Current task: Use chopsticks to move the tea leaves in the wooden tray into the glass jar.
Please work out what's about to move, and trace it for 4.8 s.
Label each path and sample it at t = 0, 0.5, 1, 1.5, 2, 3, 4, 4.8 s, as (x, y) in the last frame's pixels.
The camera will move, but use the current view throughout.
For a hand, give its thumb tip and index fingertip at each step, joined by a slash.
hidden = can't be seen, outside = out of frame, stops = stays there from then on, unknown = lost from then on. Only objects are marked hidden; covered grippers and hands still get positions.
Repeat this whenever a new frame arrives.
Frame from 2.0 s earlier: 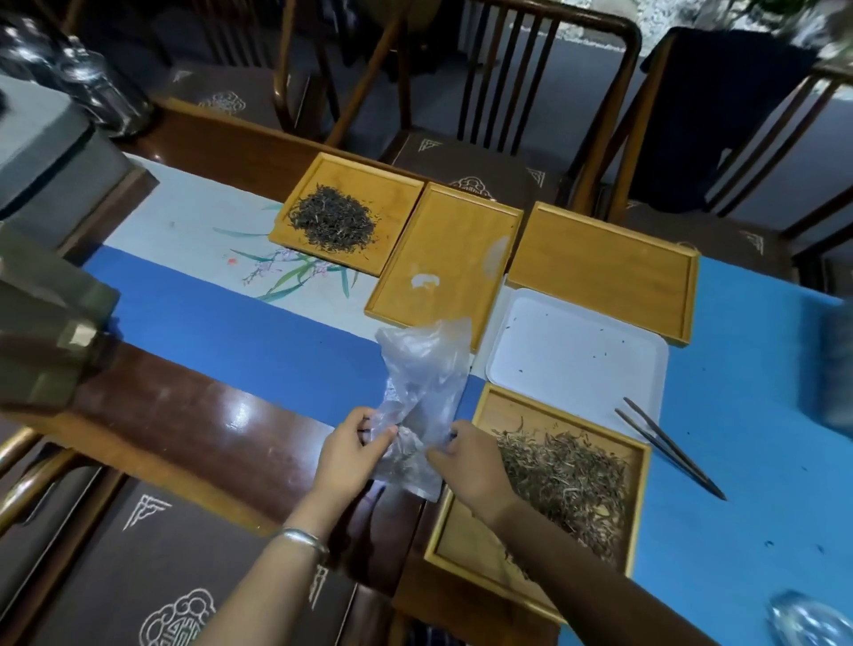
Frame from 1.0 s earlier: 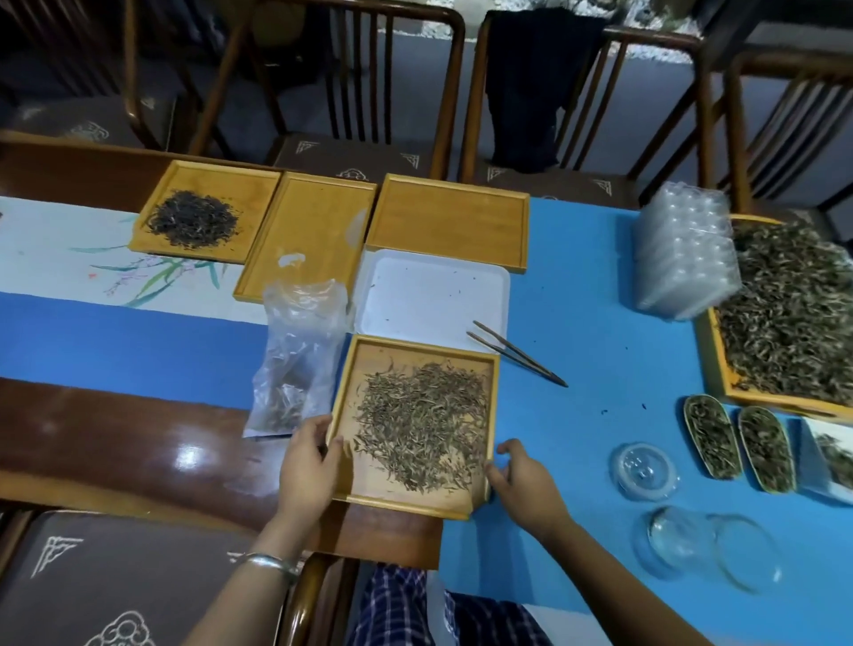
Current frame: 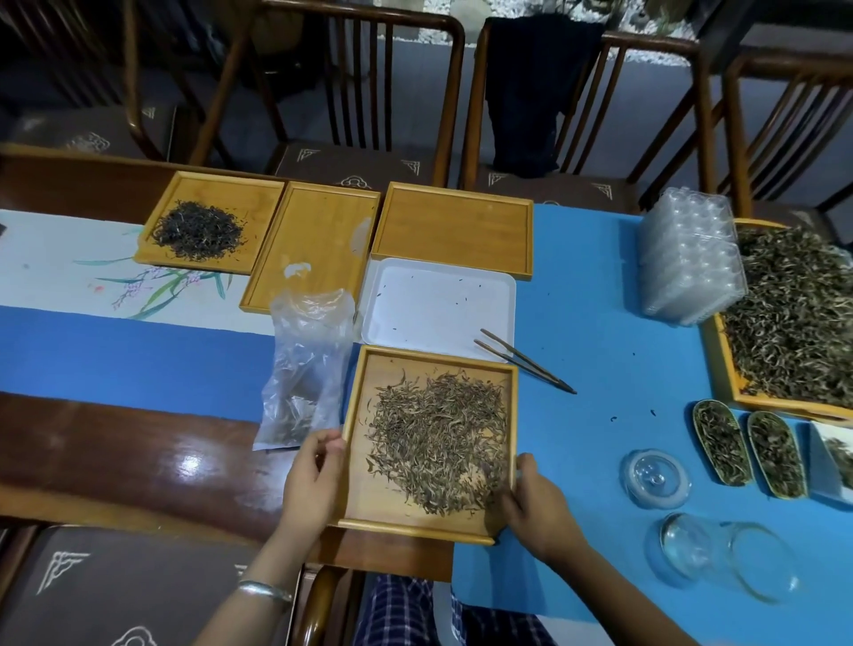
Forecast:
square wooden tray with notched corner: (429, 442) (417, 402) (400, 388) (454, 369) (625, 408) (678, 445) (669, 432) (678, 435)
wooden chopstick-like tea tongs: (526, 362) (526, 362) (522, 361) (599, 357) outside (835, 554) (852, 599) (790, 565)
left hand: (341, 443)/(344, 434) (333, 387)/(351, 393) (310, 371)/(329, 378) (371, 340)/(384, 347) (538, 366)/(546, 380) (609, 435)/(605, 439) (598, 422)/(598, 430) (623, 426)/(607, 423)
right hand: (503, 486)/(511, 480) (528, 398)/(522, 415) (514, 367)/(517, 360) (585, 365)/(592, 359) outside outside outside (818, 606)/(812, 579)

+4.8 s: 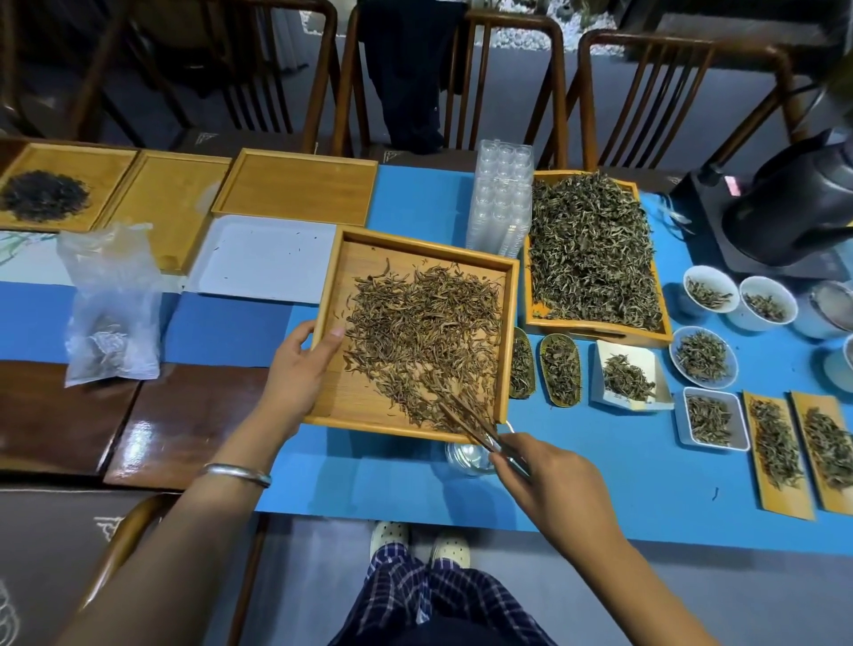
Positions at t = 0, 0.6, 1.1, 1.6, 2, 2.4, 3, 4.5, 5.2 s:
wooden chopstick-like tea tongs: (485, 433) (507, 456) (430, 406) (489, 445) (521, 456) (439, 427) (477, 424) (486, 425) (518, 414)
right hand: (492, 460)/(498, 441) (512, 483)/(515, 473) (436, 427)/(444, 413) (494, 466)/(498, 448) (529, 469)/(529, 461) (449, 445)/(449, 424) (488, 432)/(481, 417) (506, 438)/(502, 422) (536, 440)/(539, 422)

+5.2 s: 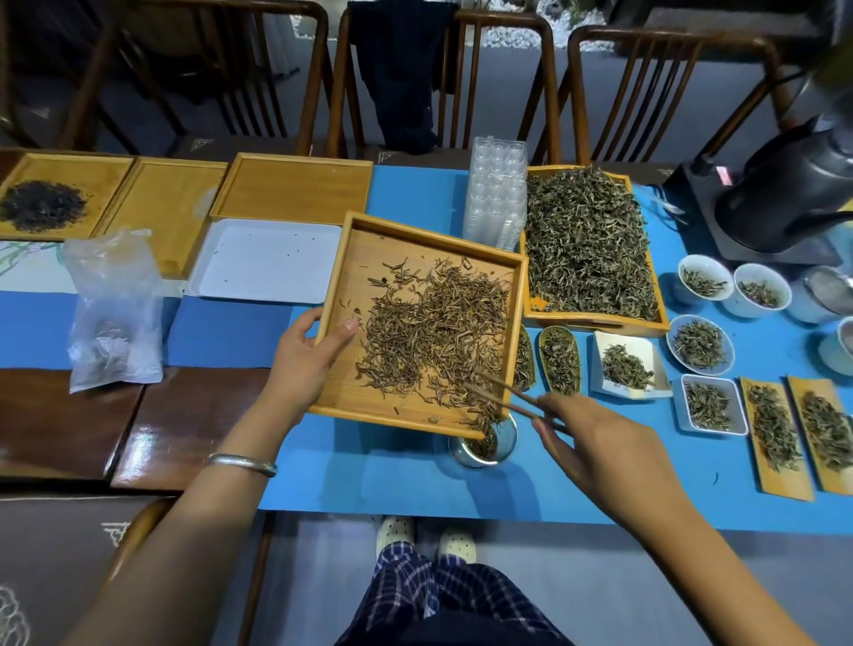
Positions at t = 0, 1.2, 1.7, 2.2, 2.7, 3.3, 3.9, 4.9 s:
wooden chopstick-like tea tongs: (518, 402) (514, 442) (487, 424) (444, 397) (500, 437) (539, 466) (521, 462) (515, 426)
right hand: (537, 427)/(539, 410) (510, 464)/(524, 456) (495, 447)/(501, 428) (460, 416)/(468, 403) (510, 460)/(516, 446) (549, 488)/(550, 482) (530, 484)/(535, 475) (522, 440)/(531, 432)

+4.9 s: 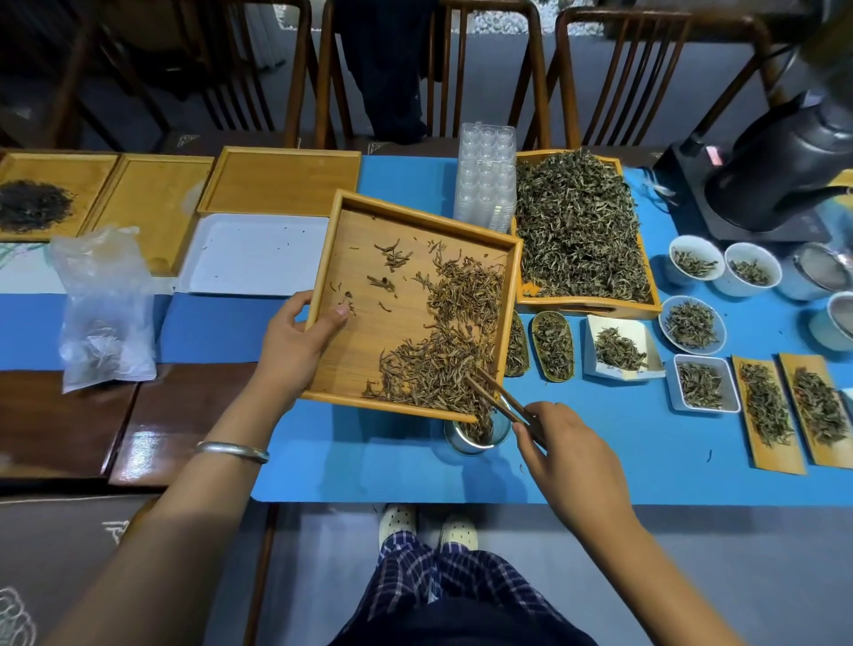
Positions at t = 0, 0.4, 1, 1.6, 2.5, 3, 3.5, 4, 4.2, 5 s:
wooden chopstick-like tea tongs: (508, 409) (518, 435) (511, 419) (523, 441) (518, 438) (518, 310) (508, 327) (500, 385) (505, 403) (516, 437)
right hand: (515, 422)/(524, 414) (521, 453)/(530, 443) (514, 440)/(522, 430) (526, 466)/(535, 452) (521, 459)/(530, 445) (522, 324)/(530, 329) (507, 343)/(525, 346) (499, 408)/(515, 407) (503, 424)/(519, 423) (519, 462)/(530, 447)

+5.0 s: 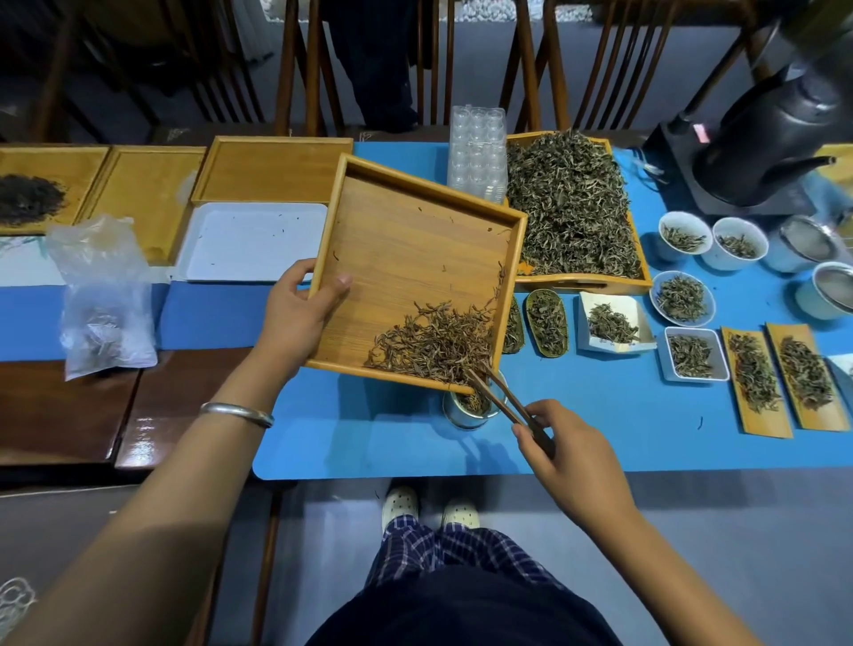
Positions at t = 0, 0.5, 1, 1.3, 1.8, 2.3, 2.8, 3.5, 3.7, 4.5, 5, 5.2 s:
square wooden tray with notched corner: (417, 274) (416, 273) (418, 272) (416, 273) (421, 267) (426, 264) (421, 264) (423, 263) (426, 261) (424, 250) stops
wooden chopstick-like tea tongs: (512, 404) (520, 402) (508, 393) (518, 405) (507, 372) (511, 401) (518, 389) (513, 412) (518, 418) (506, 379) (518, 415) (517, 397)
left hand: (345, 270)/(337, 265) (345, 268)/(336, 264) (345, 268)/(339, 262) (346, 267)/(338, 262) (350, 268)/(341, 268) (355, 261)/(345, 257) (351, 265)/(340, 259) (352, 266)/(341, 261) (353, 263)/(343, 257) (330, 239)/(343, 247) stops
right hand: (516, 427)/(526, 413) (524, 425)/(533, 413) (512, 412)/(524, 406) (521, 428)/(532, 419) (514, 396)/(523, 381) (518, 422)/(525, 408) (525, 412)/(532, 396) (521, 432)/(526, 414) (525, 443)/(533, 424) (509, 395)/(520, 383) (524, 435)/(533, 422) (522, 418)/(532, 405)

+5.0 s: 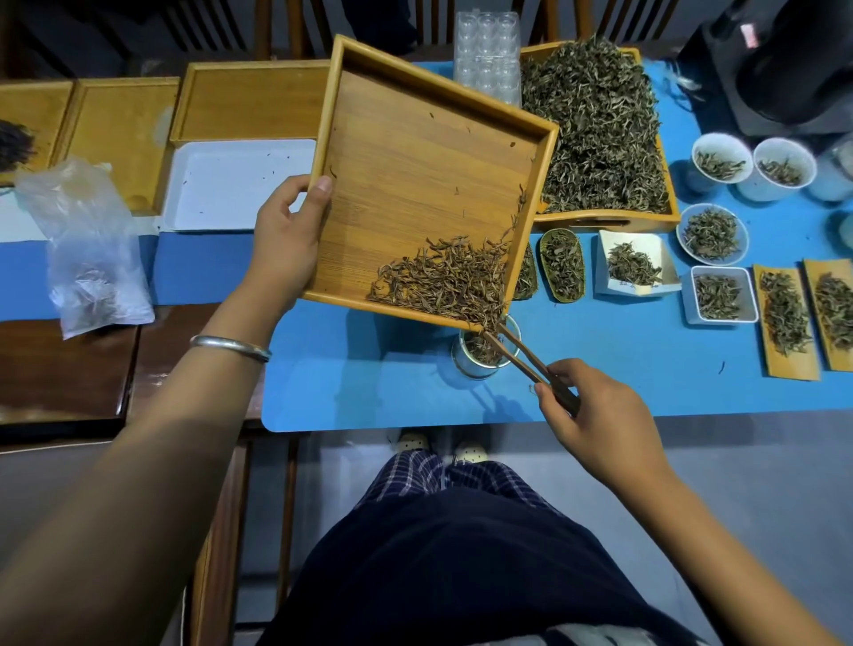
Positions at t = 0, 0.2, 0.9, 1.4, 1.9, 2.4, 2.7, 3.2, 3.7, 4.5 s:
wooden chopstick-like tea tongs: (532, 365) (532, 346) (525, 356) (525, 326) (516, 333) (520, 363) (527, 337) (511, 320) (520, 361) (469, 322)
right hand: (539, 386)/(548, 372) (537, 368)/(547, 355) (532, 378)/(544, 366) (528, 345)/(541, 334) (517, 351)/(530, 341) (521, 380)/(534, 375) (525, 356)/(539, 349) (515, 338)/(534, 349) (523, 378)/(536, 383) (488, 333)/(486, 313)

